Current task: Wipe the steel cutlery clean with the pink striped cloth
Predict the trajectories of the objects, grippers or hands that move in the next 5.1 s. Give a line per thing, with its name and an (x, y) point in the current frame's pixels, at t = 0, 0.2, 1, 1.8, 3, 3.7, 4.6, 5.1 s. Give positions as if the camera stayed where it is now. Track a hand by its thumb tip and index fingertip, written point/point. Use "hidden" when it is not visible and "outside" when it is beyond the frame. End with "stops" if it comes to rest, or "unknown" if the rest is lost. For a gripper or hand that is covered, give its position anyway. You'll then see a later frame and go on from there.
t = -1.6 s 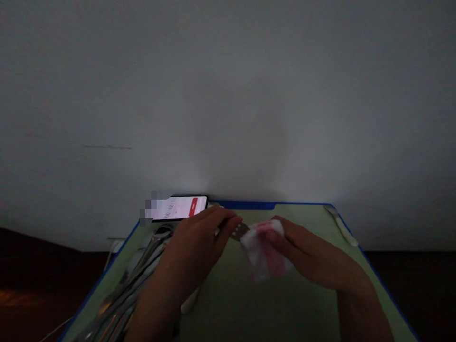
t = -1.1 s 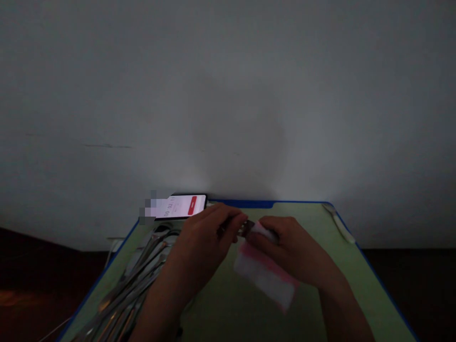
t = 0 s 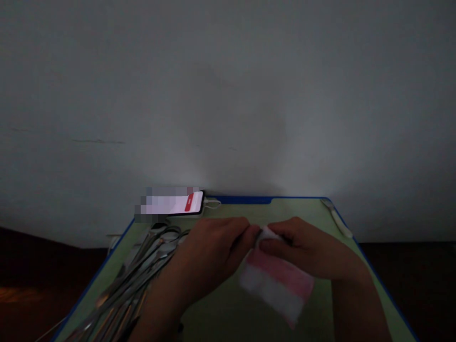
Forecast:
pink and white striped cloth: (276, 278) (276, 283) (270, 285) (271, 278) (267, 270) (277, 268) (285, 272) (282, 262)
steel fork with white handle: (259, 235) (257, 235) (254, 235) (256, 232) hidden (252, 228) (257, 229) (259, 220)
left hand: (253, 233)/(244, 247) (252, 234)/(243, 251) (249, 233)/(233, 258) (248, 229)/(239, 245) (253, 225)/(244, 240) (228, 213)/(224, 226) (252, 230)/(253, 216) (243, 211)/(238, 193)
right hand: (264, 247)/(272, 258) (259, 247)/(270, 258) (259, 245)/(270, 261) (260, 240)/(270, 256) (252, 240)/(253, 247) (265, 248)/(267, 251) (263, 239)/(267, 245) (270, 238)/(268, 239)

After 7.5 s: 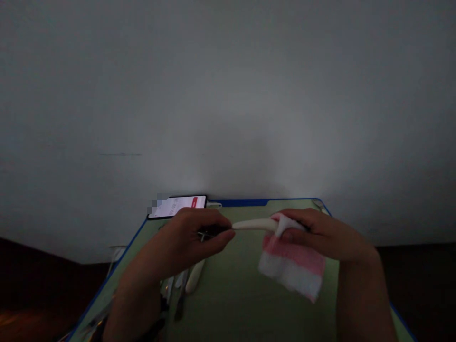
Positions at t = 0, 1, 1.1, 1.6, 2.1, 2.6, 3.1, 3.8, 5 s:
pink and white striped cloth: (292, 259) (293, 275) (292, 259) (292, 275) (294, 265) (280, 265) (291, 266) (284, 223) (260, 192)
steel fork with white handle: (241, 225) (265, 241) (265, 233) (267, 236) (271, 232) (261, 230) (252, 222) (245, 198) hidden
left hand: (232, 234)/(232, 237) (259, 242)/(244, 266) (258, 235)/(247, 258) (255, 237)/(256, 228) (249, 230)/(249, 237) (251, 231)/(239, 246) (224, 211)/(219, 228) (247, 197)/(251, 198) (267, 218)/(261, 236)
right hand: (280, 239)/(270, 231) (274, 253)/(276, 251) (275, 245)/(275, 238) (278, 251)/(282, 256) (280, 246)/(288, 253) (267, 244)/(274, 252) (280, 246)/(277, 245) (294, 194)/(282, 209) (265, 196)/(253, 201)

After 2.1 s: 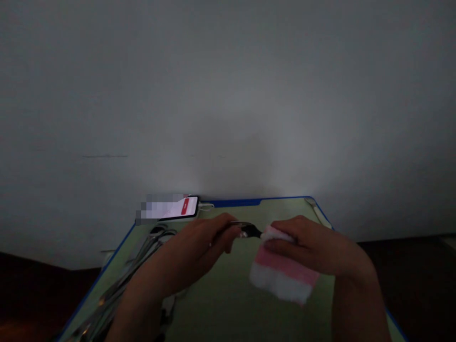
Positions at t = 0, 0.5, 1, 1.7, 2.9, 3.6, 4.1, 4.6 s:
pink and white striped cloth: (284, 268) (269, 269) (279, 269) (274, 225) (251, 193) (246, 220) (250, 233) (242, 228)
steel fork with white handle: (261, 235) (251, 233) (241, 225) (234, 201) hidden hidden hidden (223, 235)
left hand: (238, 233)/(239, 240) (240, 234)/(228, 249) (212, 214)/(207, 232) (236, 200)/(241, 200) (258, 220)/(252, 238) (237, 237)/(236, 254) (238, 241)/(235, 254) (228, 238)/(225, 257)
right hand: (269, 249)/(279, 255) (256, 248)/(264, 255) (269, 249)/(266, 247) (283, 196)/(272, 210) (256, 197)/(244, 202) (247, 217)/(251, 222) (248, 226)/(251, 232) (244, 223)/(238, 226)

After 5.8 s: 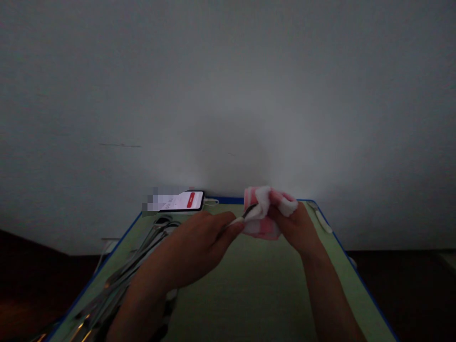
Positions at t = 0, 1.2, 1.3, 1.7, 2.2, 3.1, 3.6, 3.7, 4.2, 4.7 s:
pink and white striped cloth: (266, 212) (253, 213) (259, 224) (265, 240) (265, 254) (274, 253) (271, 254) (271, 255) (275, 258) (280, 252)
steel fork with white handle: (238, 221) hidden hidden (238, 233) (228, 242) (244, 236) (240, 235) (241, 236) (243, 237) (239, 231)
left hand: (242, 227)/(231, 242) (244, 231)/(247, 238) (247, 230)/(247, 242) (242, 234)/(244, 231) (229, 244)/(234, 246) (250, 240)/(248, 241) (243, 240)/(243, 237) (244, 240)/(243, 237) (246, 242)/(247, 238) (239, 237)/(241, 234)
right hand: (266, 208)/(259, 199) (261, 205)/(252, 211) (261, 215)/(251, 217) (269, 242)/(248, 234) (267, 253)/(251, 248) (266, 237)/(253, 237) (262, 241)/(250, 238) (261, 242)/(252, 240) (262, 239)/(267, 245) (271, 233)/(259, 231)

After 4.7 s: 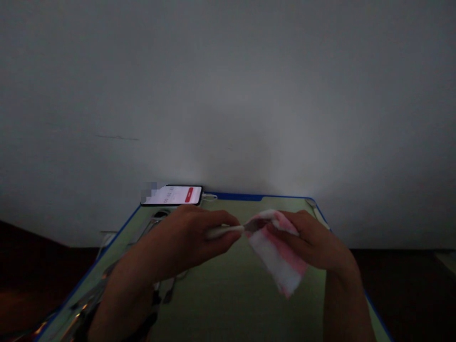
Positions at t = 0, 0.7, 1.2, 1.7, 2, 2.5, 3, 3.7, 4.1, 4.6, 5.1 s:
pink and white striped cloth: (279, 252) (266, 225) (252, 230) (273, 230) (265, 242) (256, 247) (252, 249) (253, 251) (254, 252) (249, 251) (242, 234)
steel fork with white handle: (237, 229) (235, 217) (226, 219) (224, 215) (232, 216) (228, 222) (226, 225) (225, 225) (226, 227) (226, 230) (209, 237)
left hand: (236, 235)/(239, 231) (238, 222)/(236, 222) (236, 225)/(235, 230) (230, 221)/(227, 230) (238, 220)/(243, 218) (240, 222)/(232, 228) (240, 224)/(230, 233) (240, 224)/(230, 232) (239, 225)/(231, 236) (238, 224)/(228, 235) (225, 212)/(219, 223)
right hand: (270, 231)/(258, 229) (269, 207)/(259, 208) (254, 215)/(243, 208) (269, 214)/(262, 214) (259, 229)/(249, 221) (248, 231)/(245, 232) (245, 231)/(247, 236) (246, 232)/(250, 238) (245, 235)/(250, 239) (242, 235)/(241, 239) (240, 222)/(238, 226)

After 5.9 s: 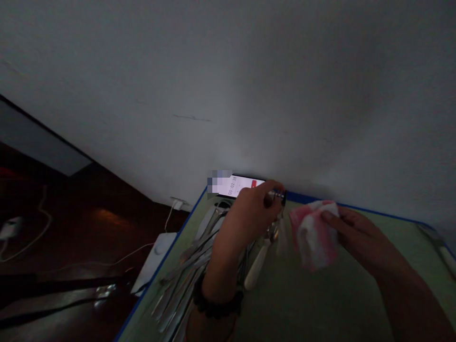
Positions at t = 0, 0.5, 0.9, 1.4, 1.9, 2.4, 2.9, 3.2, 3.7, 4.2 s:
pink and white striped cloth: (315, 235) (313, 239) (311, 243) (304, 245) (309, 266) (316, 270) (332, 271) (321, 275) (353, 291) (368, 293)
steel fork with white handle: (281, 220) (288, 223) (295, 230) (308, 214) (299, 227) (301, 236) (313, 236) (307, 234) (321, 243) (323, 240)
left hand: (282, 203)/(288, 195) (286, 204)/(295, 198) (300, 205)/(307, 199) (309, 208)/(317, 204) (294, 215)/(290, 215) (297, 237)/(290, 251) (299, 226)/(298, 236) (303, 228)/(296, 236) (309, 233)/(291, 244) (311, 233)/(302, 230)

